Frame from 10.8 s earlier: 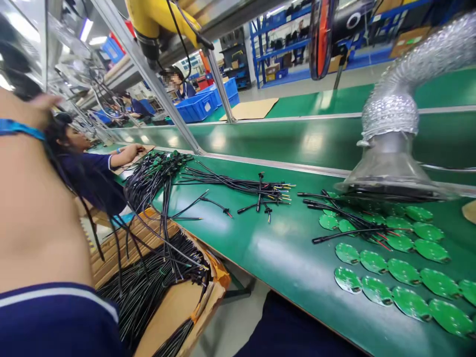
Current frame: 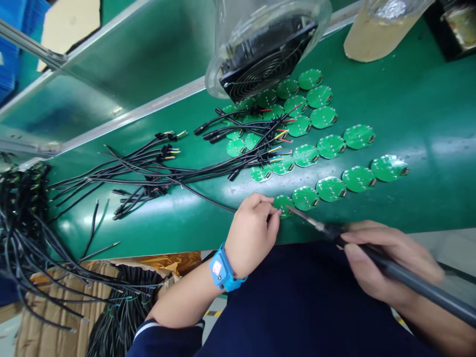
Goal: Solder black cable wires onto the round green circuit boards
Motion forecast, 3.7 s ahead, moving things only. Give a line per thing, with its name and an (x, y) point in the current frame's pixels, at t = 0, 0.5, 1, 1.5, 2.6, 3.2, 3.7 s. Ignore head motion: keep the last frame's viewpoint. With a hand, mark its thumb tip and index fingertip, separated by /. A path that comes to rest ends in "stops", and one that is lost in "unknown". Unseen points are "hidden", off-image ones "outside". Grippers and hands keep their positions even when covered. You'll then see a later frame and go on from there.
soldering iron: (397, 243) (408, 235) (421, 246) (421, 261) (399, 265) (370, 269) (396, 261)
black cable with coloured leads: hidden hidden (171, 163) (198, 189) (197, 193) stops
left hand: (278, 211)/(280, 215) (276, 182)/(272, 178) (263, 152)/(261, 150) (302, 205)/(305, 207) (300, 209)/(304, 210) (300, 207)/(302, 210) (301, 206)/(304, 206)

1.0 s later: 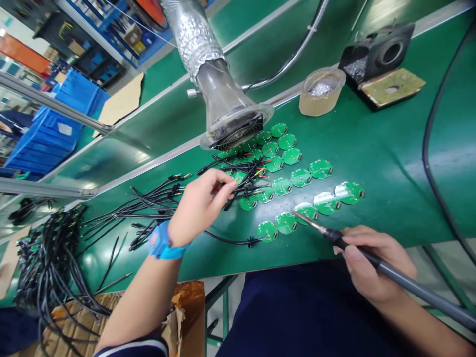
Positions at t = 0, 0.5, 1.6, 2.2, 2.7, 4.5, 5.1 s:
soldering iron: (376, 263) (380, 278) (364, 284) (338, 287) (354, 277) (393, 259) (404, 279)
black cable with coloured leads: (178, 201) (200, 220) stops
black cable with coloured leads: hidden hidden hidden hidden hidden (185, 211) (225, 208)
left hand: (241, 191)/(240, 189) (282, 230)/(285, 232) (282, 234)/(285, 235) (282, 232)/(284, 235) (282, 231)/(285, 231) (257, 193)/(256, 190) (305, 221)/(303, 226)
right hand: (345, 250)/(347, 244) (355, 268)/(354, 261) (346, 272)/(342, 263) (323, 269)/(317, 270) (337, 263)/(334, 257) (375, 251)/(379, 248) (375, 267)/(375, 259)

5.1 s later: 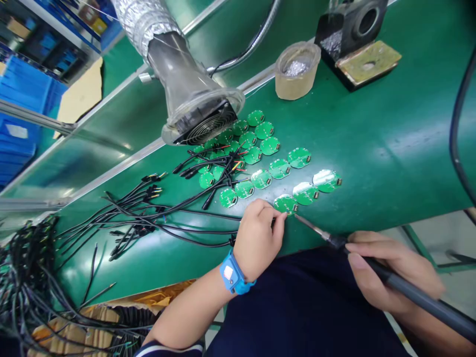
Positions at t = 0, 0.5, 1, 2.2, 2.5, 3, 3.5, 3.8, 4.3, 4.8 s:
soldering iron: (376, 266) (362, 264) (371, 260) (362, 256) (354, 256) (382, 227) (392, 228) (416, 238) (412, 242) (405, 244)
black cable with coloured leads: hidden hidden hidden hidden hidden hidden (167, 213) (201, 211) (213, 218) (213, 218)
left hand: (284, 215)/(282, 220) (283, 215)/(281, 219) (283, 214)/(281, 220) (281, 212)/(282, 218) (280, 210)/(281, 217) (284, 211)/(280, 219) (241, 182)/(239, 181) (281, 199)/(281, 197) (305, 201)/(301, 210) (307, 202)/(302, 208)
right hand: (350, 254)/(350, 249) (339, 250)/(334, 250) (348, 251)/(346, 244) (334, 240)/(333, 234) (330, 241)/(328, 236) (370, 224)/(373, 227) (367, 218)/(370, 217) (383, 227)/(393, 224) (374, 233)/(381, 226) (368, 232)/(374, 225)

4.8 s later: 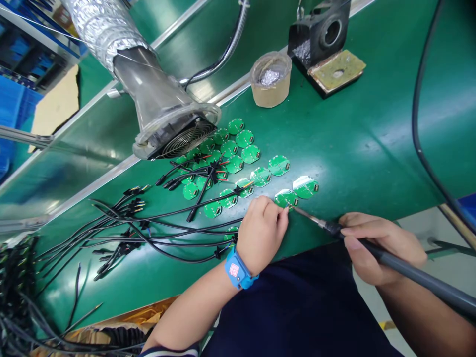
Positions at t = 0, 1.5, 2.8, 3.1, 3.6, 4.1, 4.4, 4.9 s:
soldering iron: (373, 250) (376, 243) (401, 225) (408, 227) (422, 233) (406, 233) (415, 232) (403, 234)
black cable with coloured leads: (168, 214) (168, 214) (168, 214) (166, 214) (204, 214) stops
left hand: (287, 211)/(283, 216) (283, 208)/(281, 218) (265, 198)/(260, 189) (245, 188)/(244, 184) (307, 198)/(304, 206) stops
right hand: (343, 238)/(346, 232) (348, 232)/(349, 226) (378, 215)/(382, 213) (381, 214)/(389, 213) (380, 223)/(386, 217) (370, 224)/(375, 214) (378, 221)/(385, 215) (366, 222)/(368, 212)

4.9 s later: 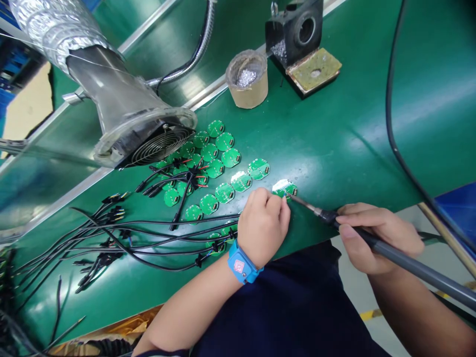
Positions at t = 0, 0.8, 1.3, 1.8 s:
left hand: (285, 201)/(282, 212) (280, 198)/(281, 204) (278, 197)/(279, 205) (277, 196)/(279, 204)
right hand: (340, 228)/(340, 219) (336, 220)/(338, 212) (338, 219)/(340, 214) (331, 220)/(331, 218)

